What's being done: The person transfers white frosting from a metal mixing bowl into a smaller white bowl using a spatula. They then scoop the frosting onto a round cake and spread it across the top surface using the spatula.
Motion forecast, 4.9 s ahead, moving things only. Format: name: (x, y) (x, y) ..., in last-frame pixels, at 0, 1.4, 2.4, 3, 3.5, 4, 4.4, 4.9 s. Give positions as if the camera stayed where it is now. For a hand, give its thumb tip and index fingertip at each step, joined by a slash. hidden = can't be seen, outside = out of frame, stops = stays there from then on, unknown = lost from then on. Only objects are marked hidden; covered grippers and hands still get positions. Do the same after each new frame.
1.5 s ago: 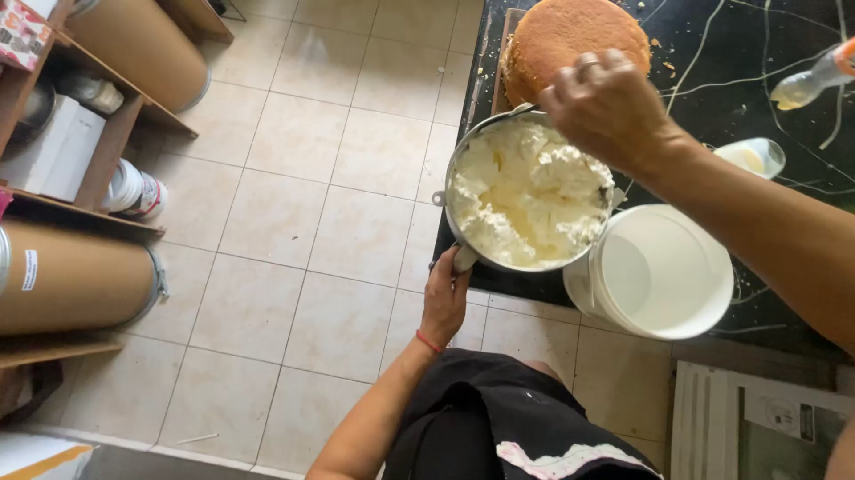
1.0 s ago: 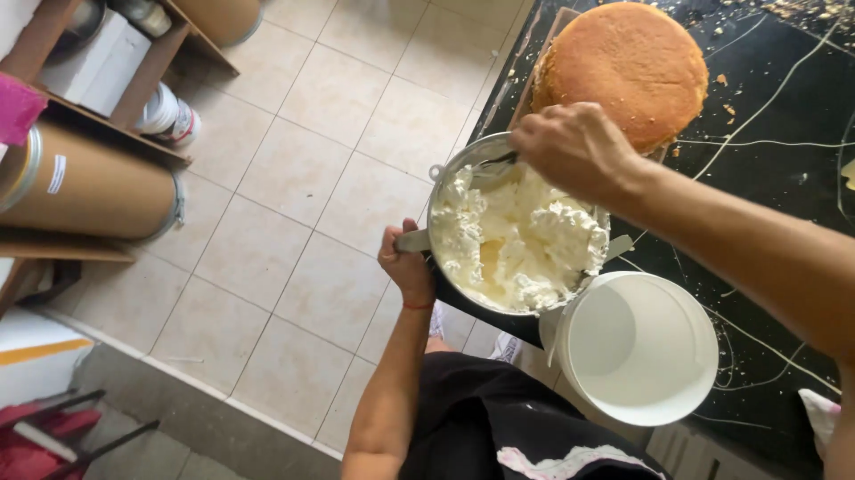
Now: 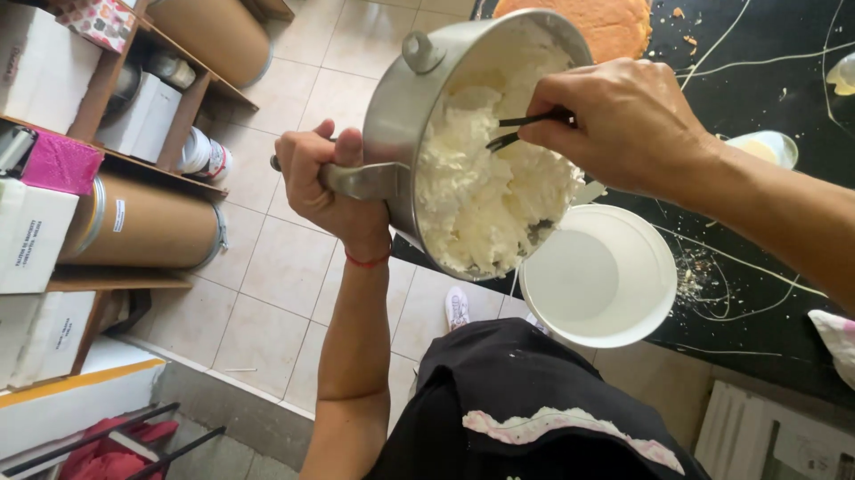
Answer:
metal mixing bowl: (474, 147) (446, 197) (571, 234) (503, 250) (476, 245) (526, 243) (519, 232) (458, 219)
black spatula: (518, 128) (658, 255) (581, 165) (622, 206) (632, 264) (598, 192) (597, 205) (678, 241)
left hand: (343, 135)/(347, 168) (325, 227)/(316, 249) (491, 286)/(436, 293) (439, 315)/(394, 322) (374, 334)/(352, 337) (435, 342)/(403, 337) (421, 338)/(395, 334) (367, 312)/(350, 324)
right hand: (526, 127)/(538, 119) (738, 260)/(757, 282) (588, 174)/(593, 188) (655, 214)/(668, 237) (673, 253)/(680, 262) (611, 193)/(614, 196) (597, 213)/(606, 224) (693, 244)/(690, 244)

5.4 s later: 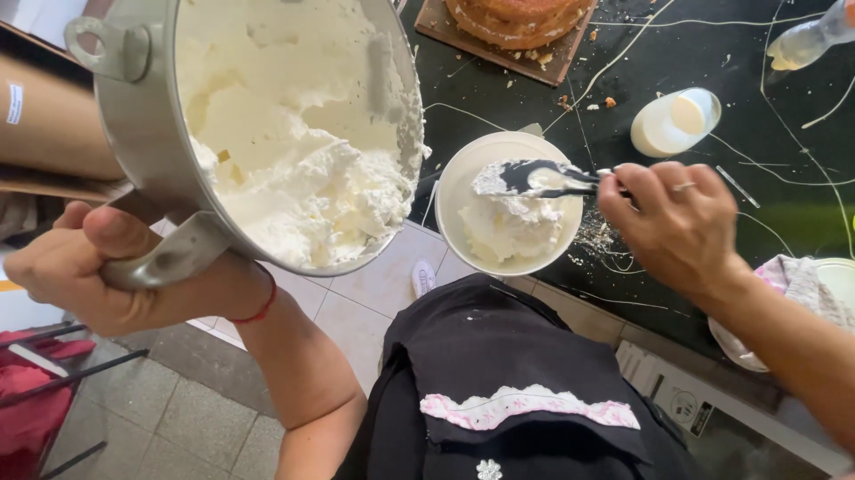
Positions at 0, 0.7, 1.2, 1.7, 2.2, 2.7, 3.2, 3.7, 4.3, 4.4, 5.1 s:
metal mixing bowl: (267, 123) (340, 115) (399, 101) (322, 97) (259, 124) (311, 119) (354, 96) (255, 99) (276, 127) (286, 126) (356, 88)
black spatula: (556, 180) (491, 85) (487, 160) (611, 170) (546, 188) (511, 139) (481, 218) (555, 191) (549, 213) (555, 199) outside
left hand: (79, 225)/(129, 259) (166, 219)/(197, 237) (212, 216)/(237, 208) (157, 186)/(186, 212) (84, 240)/(129, 261) (143, 227)/(181, 236) (166, 216)/(209, 209) (97, 212)/(146, 231) (107, 245)/(150, 249) (123, 240)/(155, 245) (115, 90)/(166, 153)
right hand: (622, 167)/(607, 178) (528, 87)/(573, 99) (486, 165)/(499, 182) (624, 190)/(617, 179) (640, 212)/(591, 181) (620, 167)/(599, 134) (497, 216)/(523, 248) (629, 215)/(609, 196) (625, 226)/(572, 201) (682, 225)/(606, 193) outside

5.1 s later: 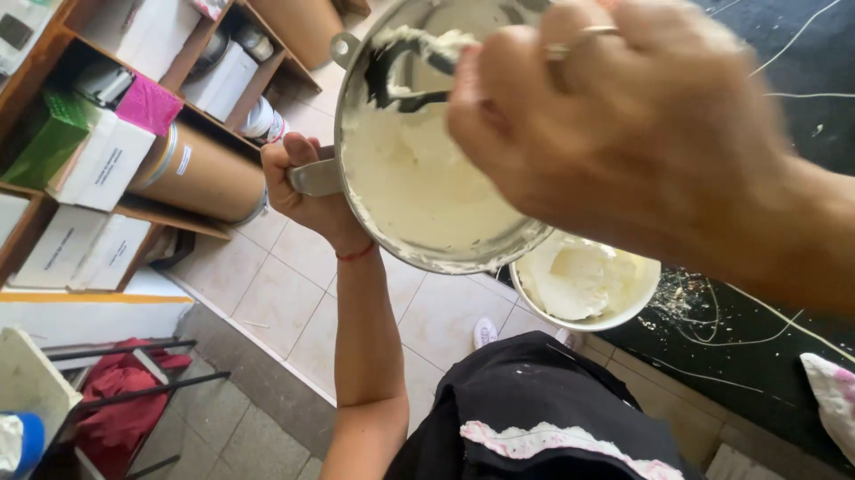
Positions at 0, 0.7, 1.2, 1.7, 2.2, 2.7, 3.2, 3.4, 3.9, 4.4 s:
metal mixing bowl: (444, 140) (479, 123) (482, 137) (475, 135) (453, 127) (394, 129) (443, 140) (454, 140) (472, 137) (470, 126)
black spatula: (417, 73) (474, 99) (481, 96) (521, 118) (527, 202) (636, 215) (632, 258) (630, 276) (623, 274) (633, 246)
left hand: (287, 136)/(305, 182) (322, 102)/(328, 150) (329, 115)/(336, 156) (325, 147)/(328, 177) (318, 139)/(319, 184) (273, 160)/(283, 193) (355, 185)/(353, 170) (373, 184)/(376, 203) (400, 179)/(403, 206) (501, 235)/(509, 226)
right hand: (500, 39)/(485, 36) (556, 90)/(543, 78) (520, 97)/(539, 92) (546, 120)/(569, 120) (529, 191)/(547, 218) (677, 210)/(685, 253) (715, 282)/(677, 267) (701, 303)/(681, 285) (721, 288)/(654, 263) (717, 287)/(675, 257)

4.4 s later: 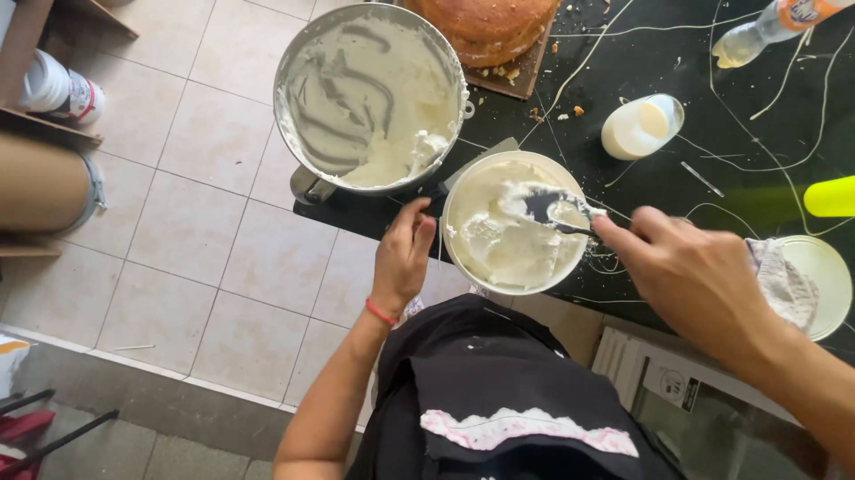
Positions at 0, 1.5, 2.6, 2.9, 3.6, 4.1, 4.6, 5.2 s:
metal mixing bowl: (369, 99) (369, 99) (369, 99) (369, 99) (363, 108) (239, 73) (222, 93) (332, 76)
black spatula: (561, 212) (548, 215) (572, 222) (634, 243) (410, 40) (370, 97) (459, 132) (572, 207)
white plastic tub: (516, 223) (535, 213) (530, 206) (523, 208) (530, 211) stops
left hand: (428, 221)/(430, 203) (475, 223)/(462, 199) (480, 242)/(460, 200) (468, 244)/(433, 211) (276, 152)/(278, 175) (198, 162)/(196, 212) (90, 201)/(140, 227) (241, 153)/(251, 173)
right hand: (640, 243)/(601, 219) (600, 263)/(580, 244) (629, 254)/(605, 233) (759, 279)/(685, 250) (443, 55)/(485, 36) (420, 90)/(435, 95) (501, 117)/(527, 152) (663, 237)/(618, 218)

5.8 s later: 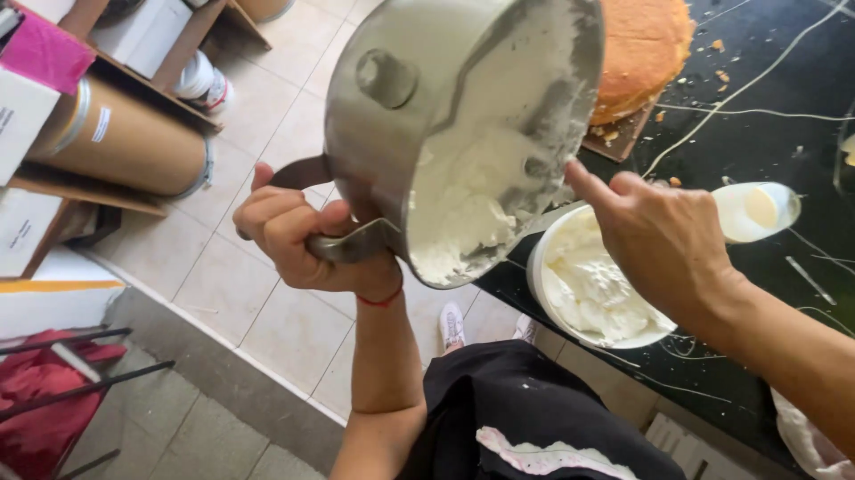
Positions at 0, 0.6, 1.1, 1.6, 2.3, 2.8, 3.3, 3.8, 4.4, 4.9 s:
metal mixing bowl: (462, 133) (447, 121) (466, 126) (490, 131) (490, 131) (490, 131) (490, 131) (490, 131) (462, 131) (275, 5)
black spatula: (537, 165) (665, 260) (661, 291) (662, 300) (685, 288) (638, 315) (634, 307) (697, 387) (513, 156) (287, 0)
white plastic tub: (601, 280) (601, 280) (601, 280) (601, 280) (608, 275) (613, 273) (613, 258) (612, 268) stops
left hand: (320, 198)/(331, 222) (316, 177)/(314, 204) (388, 180)/(386, 202) (413, 211)/(390, 193) (546, 286)/(524, 242) (571, 312)/(536, 267) (558, 272)/(532, 240) (495, 269)/(492, 266) (354, 150)/(352, 168) outside
right hand: (617, 190)/(576, 161) (723, 287)/(701, 273) (744, 343)/(716, 322) (751, 364)/(712, 332) (729, 347)/(724, 322) (671, 368)/(655, 346) (667, 376)/(658, 355) outside/(747, 443) (589, 194)/(580, 167) (319, 6)/outside

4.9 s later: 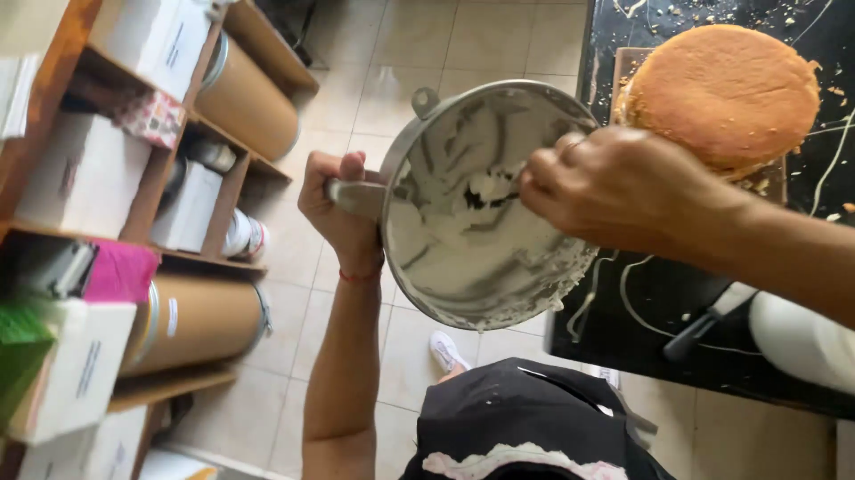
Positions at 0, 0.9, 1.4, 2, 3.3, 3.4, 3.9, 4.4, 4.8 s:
metal mixing bowl: (492, 205) (468, 58) outside outside outside outside outside outside outside
black spatula: (494, 195) outside outside outside outside outside (731, 75) outside outside
left hand: (349, 156)/(351, 190) outside outside outside outside outside outside outside outside
right hand: (537, 192)/(548, 174) outside outside outside outside outside (703, 106)/(726, 94) outside outside

